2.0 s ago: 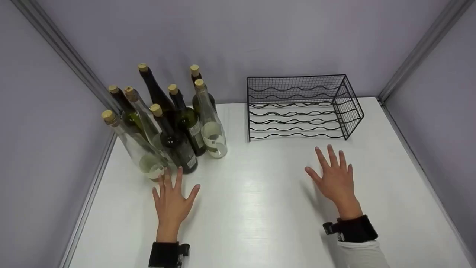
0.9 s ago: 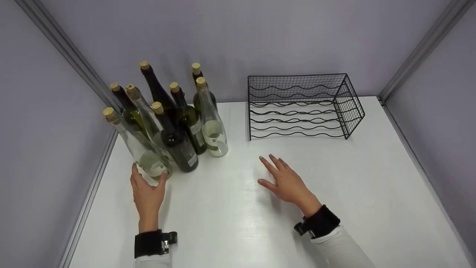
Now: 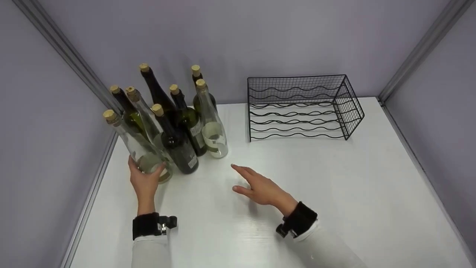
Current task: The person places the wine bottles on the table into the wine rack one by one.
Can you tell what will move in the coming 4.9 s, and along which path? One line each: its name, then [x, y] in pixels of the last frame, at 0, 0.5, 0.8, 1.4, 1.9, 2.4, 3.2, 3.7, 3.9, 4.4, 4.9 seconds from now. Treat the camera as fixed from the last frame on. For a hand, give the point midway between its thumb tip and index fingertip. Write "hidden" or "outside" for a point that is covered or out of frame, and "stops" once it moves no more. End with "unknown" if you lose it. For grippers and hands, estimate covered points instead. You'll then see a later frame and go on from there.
clear wine bottle with gold and white label: [140, 150] [146, 156] [151, 161] [187, 168] [196, 180] [205, 183] [225, 185] [246, 181] [254, 177] [273, 167] [289, 159]
left hand: [150, 156] [155, 162] [157, 166] [176, 172] [190, 176] [198, 180] [218, 185] [225, 181] [225, 180] [229, 180] [242, 177]
right hand: [233, 175] [235, 175] [236, 172] [247, 157] [239, 173] [241, 184] [257, 183] [281, 182] [290, 180] [310, 177] [328, 174]

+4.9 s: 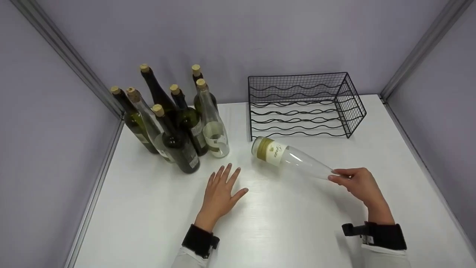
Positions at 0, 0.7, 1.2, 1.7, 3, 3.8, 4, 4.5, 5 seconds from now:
clear wine bottle with gold and white label: [291, 158] [314, 147] [324, 143] [334, 135] [334, 122] stops
right hand: [331, 172] [351, 170] [356, 168] [363, 166] [348, 147] [346, 143] stops

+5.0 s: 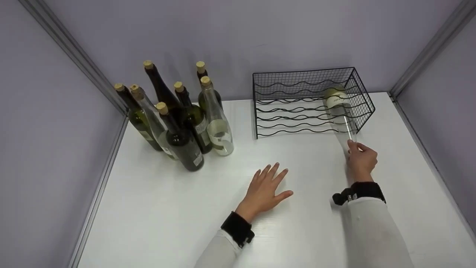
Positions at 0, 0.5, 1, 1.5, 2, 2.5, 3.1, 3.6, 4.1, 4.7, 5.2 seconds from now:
right hand: [352, 140] [351, 142] [353, 142] [338, 141] [300, 156] [274, 165] [254, 169] [244, 171] [240, 173] [240, 171] [241, 168]

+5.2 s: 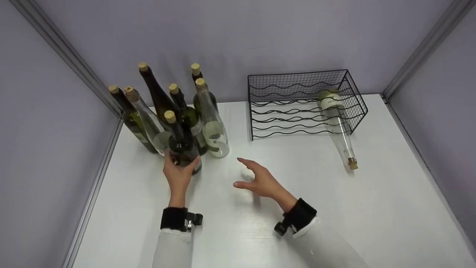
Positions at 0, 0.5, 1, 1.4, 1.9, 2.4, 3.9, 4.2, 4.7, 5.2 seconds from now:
dark green wine bottle: [182, 147] [203, 152] [217, 163] [221, 171] [225, 178] [232, 180] [275, 168] [286, 165] [302, 158] [315, 152]
left hand: [189, 150] [200, 154] [209, 161] [214, 168] [220, 174] [225, 176] [238, 174] [244, 175] unknown
right hand: [237, 170] [246, 157] [251, 154] [251, 165] [248, 183] [257, 187] [299, 182] [309, 180] [324, 175] [335, 172]

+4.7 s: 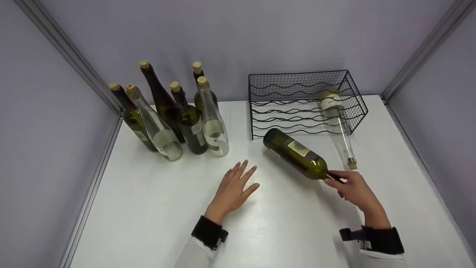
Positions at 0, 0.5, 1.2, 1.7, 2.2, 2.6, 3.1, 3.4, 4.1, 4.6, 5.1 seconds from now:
dark green wine bottle: [302, 158] [315, 152] [323, 146] [325, 139] [319, 131] [317, 126] [315, 123] [314, 120] stops
right hand: [324, 175] [335, 172] [339, 168] [335, 161] [326, 152] [323, 148] [321, 143] [319, 140] stops

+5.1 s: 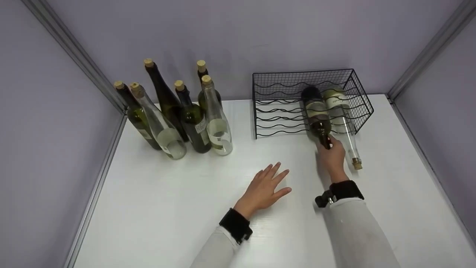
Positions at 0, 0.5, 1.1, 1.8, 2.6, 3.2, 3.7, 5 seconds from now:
clear wine bottle with pale label: [217, 121] [217, 121] [217, 121] [217, 121] [217, 121] [216, 120] [220, 122] [237, 146]
right hand: [324, 138] [325, 138] [319, 145] [298, 150] [268, 158] unknown

